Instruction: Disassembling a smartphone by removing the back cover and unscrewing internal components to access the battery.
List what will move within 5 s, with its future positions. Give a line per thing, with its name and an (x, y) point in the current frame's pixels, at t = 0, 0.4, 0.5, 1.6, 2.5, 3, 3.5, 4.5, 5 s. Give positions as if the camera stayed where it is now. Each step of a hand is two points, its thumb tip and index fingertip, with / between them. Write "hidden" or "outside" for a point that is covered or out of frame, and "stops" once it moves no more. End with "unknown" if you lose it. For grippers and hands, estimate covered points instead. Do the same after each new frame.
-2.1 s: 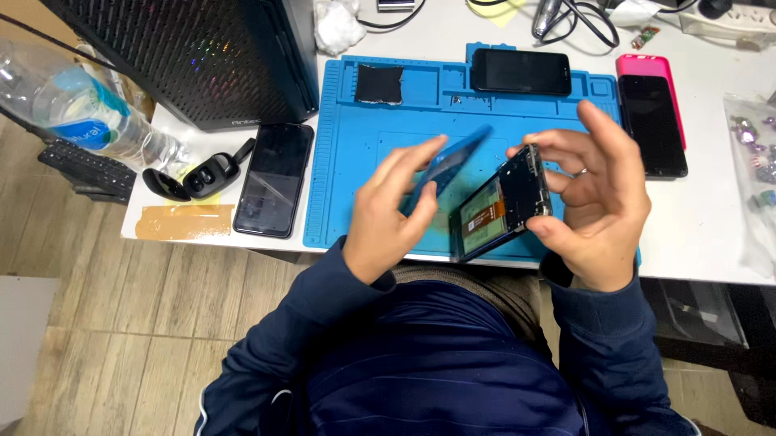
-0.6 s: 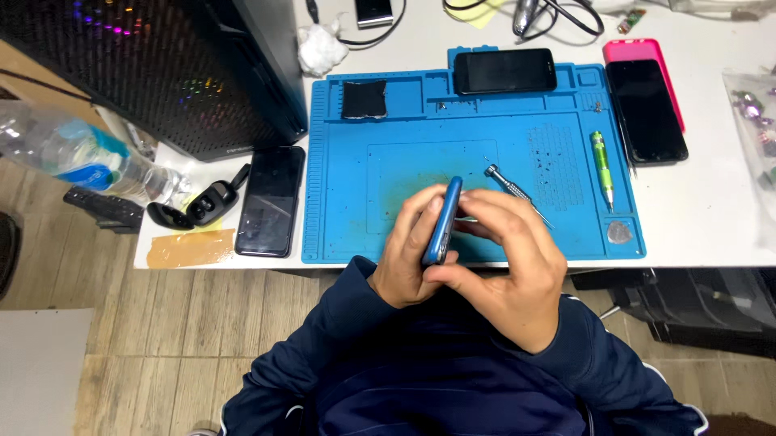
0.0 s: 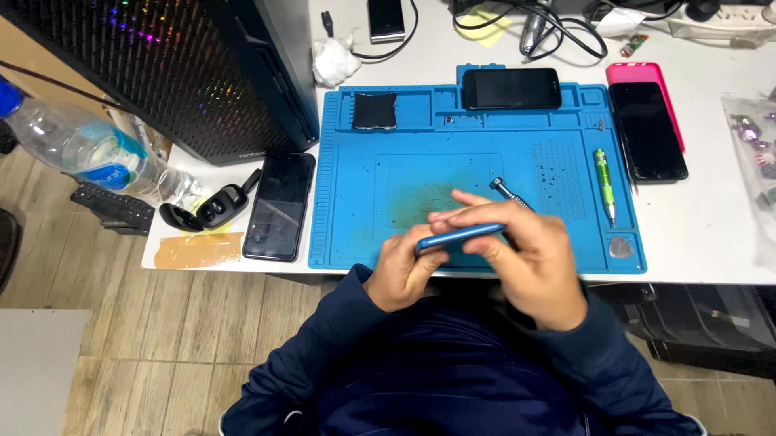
blue smartphone with cracked screen: (461, 237) (416, 211) (414, 214) (490, 252) (483, 221) (486, 231) (489, 230) (397, 98) (378, 103)
blue phone back cover: (461, 233) (413, 204) (411, 211) (482, 255) hidden hidden hidden hidden hidden
left hand: (441, 255)/(444, 237) (389, 217)/(405, 197) (379, 219)/(394, 202) (451, 267)/(455, 243) (463, 253)/(450, 196) (474, 276)/(468, 214) (450, 265)/(471, 189) (413, 130)/(415, 73) (490, 111)/(510, 49)
right hand: (470, 241)/(455, 225) (439, 254)/(451, 191) (446, 250)/(442, 215) (495, 263)/(490, 239) (496, 248)/(519, 178) (499, 256)/(507, 213) (494, 273)/(527, 209) (575, 223)/(586, 201) (580, 228)/(586, 207)

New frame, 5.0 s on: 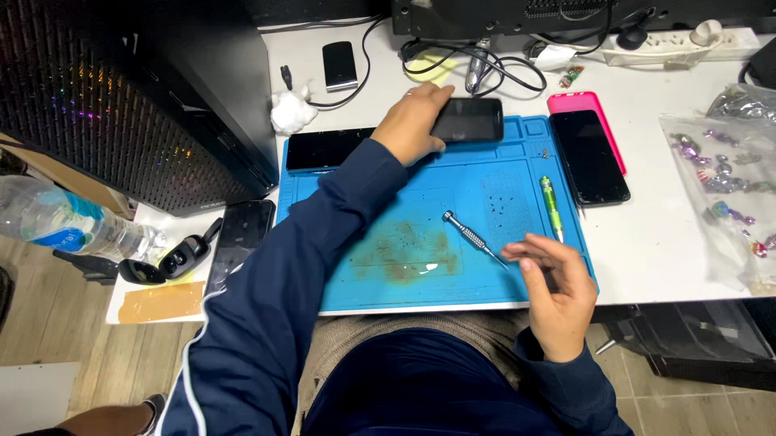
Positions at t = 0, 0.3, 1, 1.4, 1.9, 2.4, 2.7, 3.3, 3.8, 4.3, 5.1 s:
black Motorola smartphone: (458, 120) (418, 96) (352, 223) (358, 227) (357, 227) (339, 242) (335, 254) (335, 269) (343, 289) (350, 292) (362, 295)
black phone back cover: hidden hidden hidden hidden hidden hidden (356, 253) (349, 263) (357, 287) (364, 289) (376, 290)
silver precision screwdriver: (473, 237) (473, 237) (572, 192) (558, 203) stops
gray pry pick: (566, 269) (566, 269) (566, 269) (566, 269) (566, 268) (552, 256) (541, 249) (426, 279) (366, 289) (367, 287) (358, 305)
left hand: (441, 147)/(452, 90) (422, 151)/(405, 71) (378, 278)/(357, 207) (380, 287)/(358, 212) (373, 280)/(352, 207) (354, 271)/(380, 251) (322, 273)/(375, 251) (371, 281)/(366, 262) (372, 290)/(381, 273) (373, 292)/(385, 274) (376, 283)/(390, 274)
right hand: (523, 256)/(526, 236) (517, 248)/(516, 236) (579, 210)/(588, 205) (584, 212)/(593, 208) (568, 278)/(579, 267) (570, 260)/(571, 251) (565, 246)/(570, 241) (450, 279)/(452, 275) (407, 290)/(410, 292) (415, 286)/(411, 289) (404, 315)/(393, 310)

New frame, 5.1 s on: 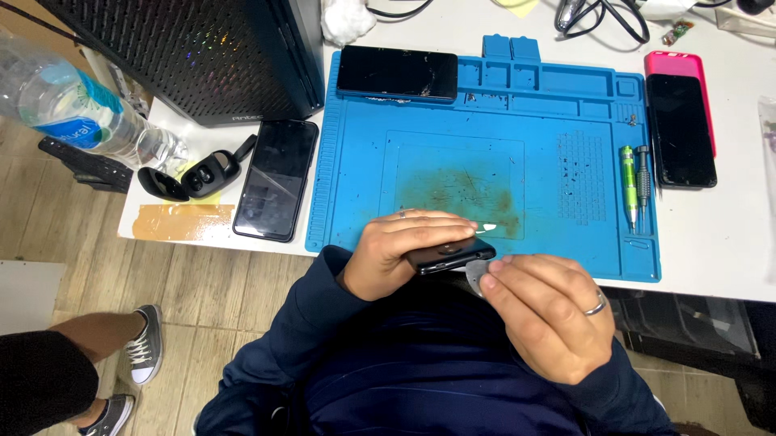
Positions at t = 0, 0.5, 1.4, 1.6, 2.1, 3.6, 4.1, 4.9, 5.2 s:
black Motorola smartphone: (449, 257) (454, 260) (481, 253) (488, 259) (501, 267) (463, 273) (465, 265) (540, 226) (642, 185)
black phone back cover: (447, 249) (452, 255) (488, 259) (499, 266) (510, 268) (472, 255) (468, 247) (421, 235) (368, 96)
gray pry pick: (477, 275) (463, 284) (490, 285) (509, 295) (521, 294) (505, 274) hidden hidden hidden
left hand: (447, 242)/(468, 235) (451, 246)/(471, 235) (466, 243)/(499, 234) (473, 249)/(510, 241) (460, 255)/(510, 246) (479, 315)/(491, 232) (479, 271)/(492, 231) (427, 242)/(450, 201) (352, 129)/(351, 112)
right hand: (498, 286)/(485, 279) (473, 288)/(468, 289) (520, 305)/(488, 288) (542, 305)/(506, 294) (536, 301)/(526, 299) (512, 264)/(510, 270) (557, 231)/(558, 228) (552, 219)/(533, 217) (626, 209)/(606, 191)

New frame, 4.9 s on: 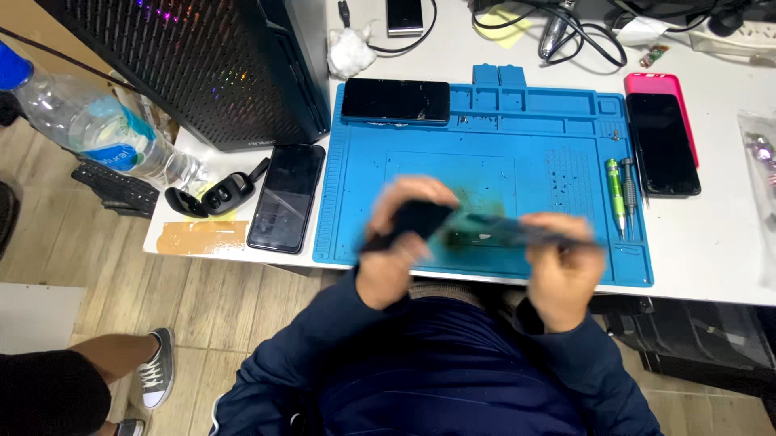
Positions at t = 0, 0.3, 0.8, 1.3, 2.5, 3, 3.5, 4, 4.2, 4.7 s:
black Motorola smartphone: (533, 233) (625, 190) (619, 200) (617, 198) (620, 200) (546, 220) (435, 173) (449, 177) (450, 180) (479, 206)
black phone back cover: (412, 224) (367, 117) (405, 148) stops
left hand: (423, 239)/(444, 205) (359, 148)/(358, 134) (363, 167)/(370, 174) (359, 183)/(363, 163) (387, 185)/(392, 171) (505, 255)/(515, 206) (426, 196)/(432, 173) (411, 191)/(451, 180) (426, 206)/(440, 168) (466, 246)/(446, 167)
right hand: (545, 225)/(526, 224) (612, 212)/(594, 198) (605, 214)/(594, 208) (604, 213)/(593, 207) (607, 222)/(596, 205) (539, 235)/(531, 236) (676, 257)/(650, 229) (655, 267)/(642, 255) (649, 269)/(638, 255) (637, 252)/(628, 241)

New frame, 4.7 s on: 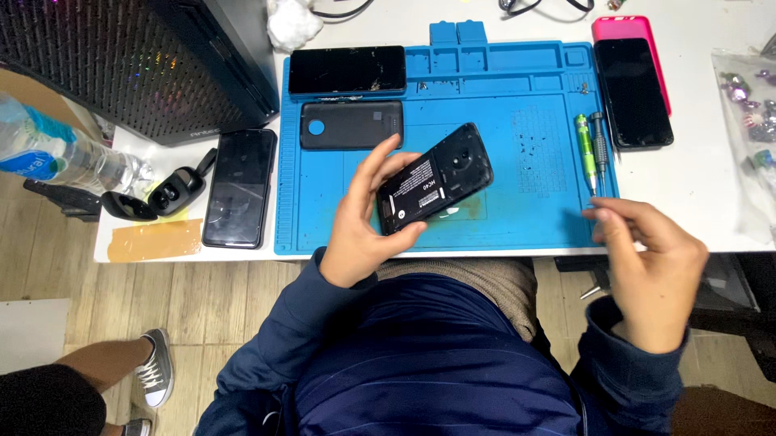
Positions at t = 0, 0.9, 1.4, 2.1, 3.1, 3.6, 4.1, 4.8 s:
black Motorola smartphone: (434, 179) (446, 201) (448, 201) (445, 201) (441, 201) (440, 201) (431, 204) (433, 200)
green precision screwdriver: (587, 151) (587, 151) (587, 151) (587, 151) (587, 151) (591, 142) (637, 151) (477, 129)
left hand: (424, 224)/(396, 141) (425, 232)/(444, 168) (429, 230)/(443, 165) (435, 227)/(432, 152) (414, 229)/(408, 162) (414, 232)/(406, 164) (416, 233)/(400, 161) (406, 227)/(396, 218)
right hand: (604, 211)/(595, 200) (630, 220)/(623, 211) (629, 225)/(626, 217) (626, 211)/(621, 208) (604, 176)/(610, 173) (598, 174)/(611, 177) (596, 171)/(624, 144) (450, 140)/(450, 135)

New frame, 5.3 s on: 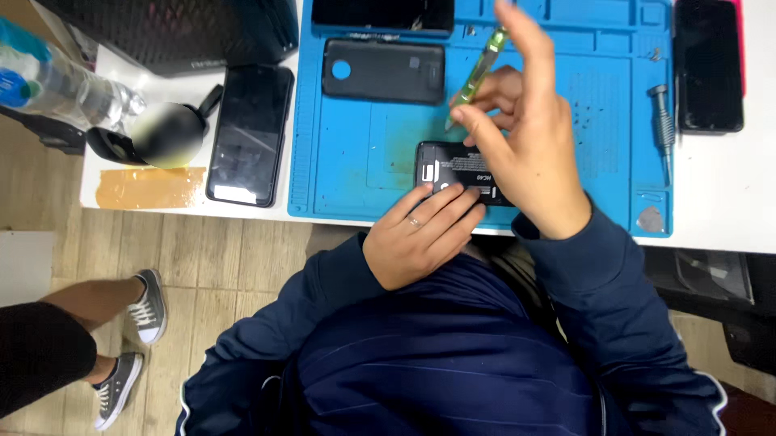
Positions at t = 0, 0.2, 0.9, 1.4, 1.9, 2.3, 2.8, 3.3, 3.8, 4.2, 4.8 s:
green precision screwdriver: (477, 75) (460, 77) (451, 98) (454, 106) (449, 109) (451, 108) (449, 109) (445, 109) (449, 109) stops
left hand: (473, 228)/(482, 207) (460, 227)/(476, 208) (453, 229)/(472, 209) (457, 227)/(475, 209) (457, 228)/(474, 210) (456, 228)/(476, 208) (459, 228)/(478, 210) (461, 228)/(478, 209) (464, 229)/(480, 209) stops
right hand: (457, 103)/(503, 18) (444, 99)/(471, 27) (443, 117)/(458, 52) (458, 98)/(465, 65) (445, 106)/(459, 75) (466, 101)/(465, 74) (446, 103)/(452, 74) (451, 99)/(441, 74) (457, 96)/(444, 70) (460, 93)/(444, 65) (461, 91)/(443, 65)

